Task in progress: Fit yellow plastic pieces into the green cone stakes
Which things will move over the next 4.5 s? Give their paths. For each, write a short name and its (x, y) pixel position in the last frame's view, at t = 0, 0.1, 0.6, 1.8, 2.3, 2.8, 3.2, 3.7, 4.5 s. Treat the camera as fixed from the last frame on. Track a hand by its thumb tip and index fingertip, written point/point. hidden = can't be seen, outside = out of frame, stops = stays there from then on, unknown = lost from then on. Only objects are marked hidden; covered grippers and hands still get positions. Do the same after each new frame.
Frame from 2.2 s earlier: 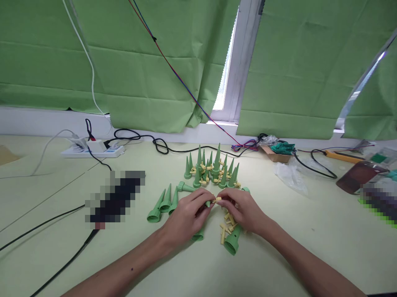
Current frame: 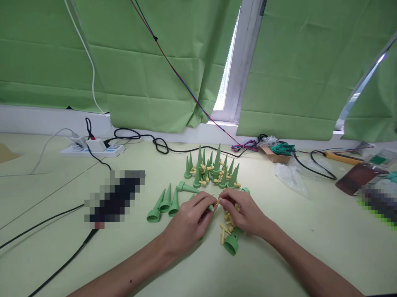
green cone stake: (211, 208) (212, 210) (206, 196) (203, 193) (204, 195) stops
yellow plastic valve piece: (218, 203) (218, 204) (217, 195) stops
left hand: (211, 208)/(222, 205) (210, 210)/(223, 206) (213, 199)/(217, 198) (210, 195)/(211, 198) (211, 196)/(213, 198) (212, 198)/(214, 198) (211, 200)/(214, 200) (212, 201)/(215, 202) (211, 199)/(215, 198)
right hand: (221, 199)/(221, 207) (222, 199)/(226, 210) (221, 197)/(218, 200) (216, 196)/(220, 205) (217, 195)/(215, 199) (219, 195)/(217, 198) (220, 197)/(218, 200) stops

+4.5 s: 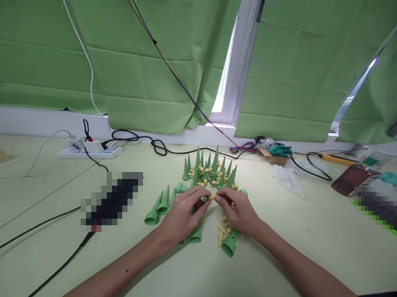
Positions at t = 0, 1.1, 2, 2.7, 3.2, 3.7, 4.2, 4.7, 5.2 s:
green cone stake: (203, 199) (212, 203) (194, 182) (179, 175) (182, 177) (183, 178) (180, 172) stops
yellow plastic valve piece: (213, 197) (212, 199) (192, 171) hidden hidden hidden hidden hidden hidden
left hand: (209, 201)/(213, 200) (206, 209)/(217, 197) (220, 232)/(215, 239) (220, 231)/(212, 240) (220, 231)/(212, 241) (220, 230)/(213, 240) (222, 231)/(212, 243) stops
right hand: (217, 197)/(217, 204) (213, 205)/(209, 203) (192, 173)/(202, 182) (176, 167)/(180, 173) (179, 168)/(183, 175) (184, 169)/(185, 169) (177, 185)/(174, 187) (179, 190)/(175, 191) (181, 191)/(176, 192)

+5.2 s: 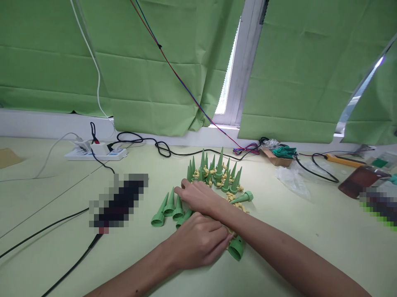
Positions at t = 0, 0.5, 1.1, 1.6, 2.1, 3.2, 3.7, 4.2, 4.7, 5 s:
green cone stake: hidden (187, 195) (217, 194) (213, 200) (213, 204) (208, 198) (210, 200) (208, 199) (210, 199) (210, 201)
left hand: (231, 235)/(223, 246) (236, 245)/(222, 248) (209, 200)/(213, 220) (209, 191)/(208, 208) (213, 194)/(217, 195) (210, 191)/(207, 175) (213, 196)/(207, 182) (214, 195)/(208, 196) (215, 199)/(208, 200) (213, 199)/(210, 201)
right hand: (186, 193)/(182, 193) (186, 199)/(184, 194) (222, 200)/(220, 191) (219, 207)/(218, 198) (214, 216)/(214, 196) (210, 213)/(213, 189) (209, 217)/(211, 190) (209, 215)/(210, 189) (210, 216)/(209, 191) (206, 219)/(209, 191)

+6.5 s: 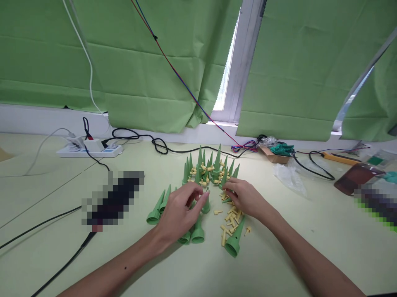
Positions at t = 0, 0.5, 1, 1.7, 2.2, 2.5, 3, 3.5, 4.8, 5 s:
left hand: (207, 194)/(202, 200) (215, 214)/(208, 223) (214, 216)/(206, 227) (215, 216)/(206, 227) (213, 211)/(207, 220) (213, 208)/(211, 211) (210, 206)/(213, 206) (208, 205)/(213, 207) (209, 205)/(205, 205) (207, 205)/(204, 210)
right hand: (227, 190)/(223, 194) (222, 198)/(222, 196) (221, 198)/(222, 200) (219, 193)/(221, 201) (220, 188)/(218, 195) (221, 191)/(219, 199) (221, 193)/(217, 200) (217, 198)/(216, 201) (222, 188)/(220, 195) (220, 189)/(220, 196)

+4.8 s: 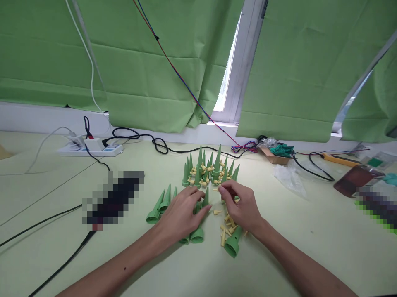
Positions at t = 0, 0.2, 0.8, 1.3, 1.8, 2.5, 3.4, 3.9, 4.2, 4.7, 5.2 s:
green cone stake: (206, 200) (207, 200) (205, 193) (205, 193) (205, 194) (206, 195) (213, 191) (213, 199) (213, 201) (211, 197) (210, 194)
yellow plastic valve piece: (216, 189) (215, 190) (215, 191) (212, 193) (212, 194) (213, 197) (218, 189) (216, 190) stops
left hand: (209, 204)/(205, 205) (207, 204)/(203, 210) (206, 192)/(202, 200) (207, 194)/(199, 201) (207, 194)/(200, 203) (206, 200)/(210, 200) (206, 190)/(206, 186) (210, 194)/(209, 186) (210, 197)/(210, 185) (208, 201)/(213, 190) (207, 202)/(213, 192)
right hand: (221, 188)/(220, 194) (220, 188)/(219, 196) (219, 190)/(219, 197) (217, 192)/(217, 199) (216, 193)/(217, 201) (213, 192)/(218, 202) (219, 184)/(220, 193) (217, 187)/(219, 195) stops

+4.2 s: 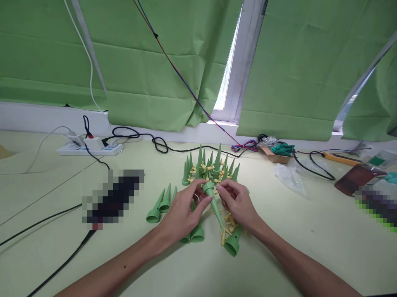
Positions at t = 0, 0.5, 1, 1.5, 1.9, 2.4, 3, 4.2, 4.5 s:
green cone stake: (213, 200) (210, 197) (210, 194) (210, 193) (212, 195) (209, 193) (209, 192) (212, 190) (214, 199)
left hand: (210, 196)/(210, 184) (208, 200)/(213, 190) (207, 201)/(213, 191) (213, 205)/(208, 185) (202, 188)/(197, 208) (211, 196)/(204, 207) (212, 201)/(209, 197) (204, 192)/(205, 193) (209, 193)/(202, 208)

